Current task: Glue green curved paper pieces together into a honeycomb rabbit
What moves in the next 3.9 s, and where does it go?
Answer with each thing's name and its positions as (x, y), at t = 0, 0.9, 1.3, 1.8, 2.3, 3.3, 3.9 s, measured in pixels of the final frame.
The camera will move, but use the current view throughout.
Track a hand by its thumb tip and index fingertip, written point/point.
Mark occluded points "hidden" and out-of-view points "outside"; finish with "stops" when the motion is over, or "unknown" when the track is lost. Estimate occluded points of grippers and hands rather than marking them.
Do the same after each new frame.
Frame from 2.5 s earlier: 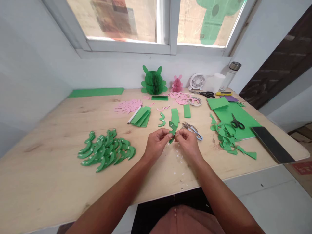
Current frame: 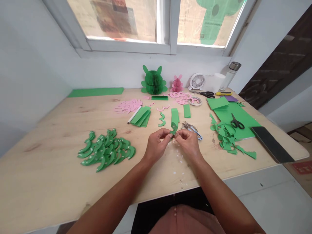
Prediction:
green wavy paper piece: (174, 131) (167, 128) (173, 138) (170, 140) (169, 140) (173, 145) (172, 145)
left hand: (173, 135)/(173, 137) (168, 131)/(166, 132) (173, 138)/(172, 138) (170, 132)/(170, 134) (170, 135)/(170, 137) (176, 139)/(175, 141) (175, 137)/(174, 140)
right hand: (175, 135)/(175, 139) (177, 131)/(178, 135) (175, 132)/(174, 133) (172, 135)/(172, 136) (176, 134)/(173, 131) (175, 132)/(177, 135) (174, 133)/(176, 136)

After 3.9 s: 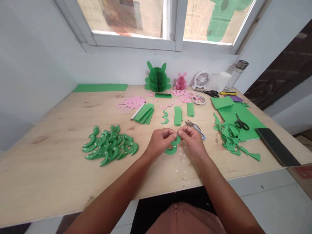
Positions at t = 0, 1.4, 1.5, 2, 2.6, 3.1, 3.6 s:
green wavy paper piece: (175, 143) (172, 139) (172, 138) (174, 141) (181, 143) (181, 141) (178, 135)
left hand: (179, 136)/(178, 139) (175, 132)/(174, 133) (175, 132)/(174, 133) (174, 131)/(175, 130) (176, 135)/(179, 133) (175, 133)/(177, 133) (173, 131)/(170, 130)
right hand: (178, 131)/(179, 134) (179, 132)/(178, 131) (177, 133)/(176, 133) (178, 133)/(177, 135) (177, 135)/(176, 134) (177, 132)/(174, 133) (187, 126)/(186, 126)

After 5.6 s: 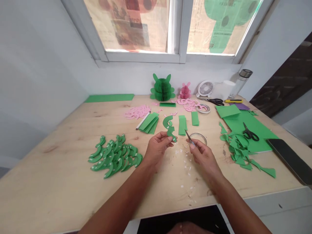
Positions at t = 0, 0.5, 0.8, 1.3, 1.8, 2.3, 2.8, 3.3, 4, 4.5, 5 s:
green wavy paper piece: (170, 129) (172, 131) (174, 132) stops
left hand: (174, 138)/(171, 136) (177, 141)/(175, 139) stops

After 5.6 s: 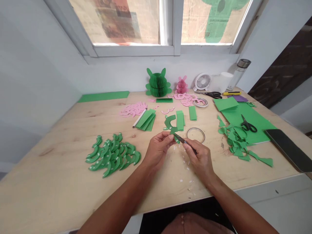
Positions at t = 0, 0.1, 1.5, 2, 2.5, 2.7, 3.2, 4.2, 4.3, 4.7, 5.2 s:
green wavy paper piece: (173, 129) (172, 129) (173, 129) (173, 130) (171, 128) (169, 128) (172, 134) stops
left hand: (175, 136)/(173, 137) (175, 137)/(173, 137) (175, 137)/(174, 138) (175, 137)/(173, 137) (173, 135)/(170, 136) (170, 135)/(167, 134) (169, 135)/(171, 133) (172, 136)/(174, 132) stops
right hand: (186, 145)/(180, 140) (186, 145)/(180, 141) (186, 145)/(181, 141) (186, 145)/(181, 142) (185, 145)/(181, 141) (186, 145)/(181, 142) (184, 146)/(182, 154) (184, 144)/(181, 151) (184, 144)/(183, 154) (184, 143)/(180, 150) (184, 144)/(184, 154)

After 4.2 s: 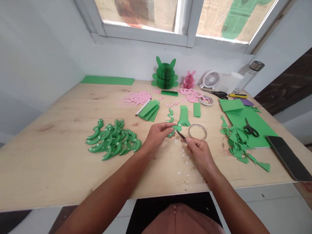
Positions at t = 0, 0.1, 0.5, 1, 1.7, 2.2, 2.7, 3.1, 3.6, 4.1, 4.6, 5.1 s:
right hand: (187, 139)/(182, 146) (187, 138)/(184, 148) (187, 138)/(181, 144) (187, 139)/(185, 149) (187, 139)/(185, 148) (187, 139)/(184, 146) (187, 139)/(182, 144) (187, 139)/(187, 150) (187, 139)/(184, 147) (187, 139)/(182, 145) stops

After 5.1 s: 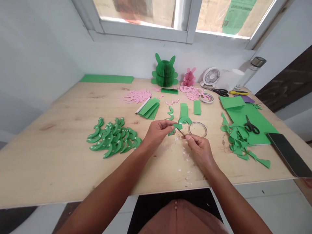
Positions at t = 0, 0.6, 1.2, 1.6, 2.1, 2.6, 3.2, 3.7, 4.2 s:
green wavy paper piece: (178, 125) (179, 126) (179, 126) (175, 120) (176, 120) (174, 119) (177, 121) stops
left hand: (177, 127)/(179, 125) (176, 128)/(179, 125) (177, 128)/(179, 125) (174, 125)/(173, 122) (176, 127)/(174, 124) (176, 126)/(172, 124) (179, 128)/(175, 126) stops
right hand: (186, 136)/(181, 141) (186, 137)/(182, 140) (187, 138)/(183, 140) (189, 136)/(184, 138) (188, 138)/(184, 134) (188, 138)/(183, 137) stops

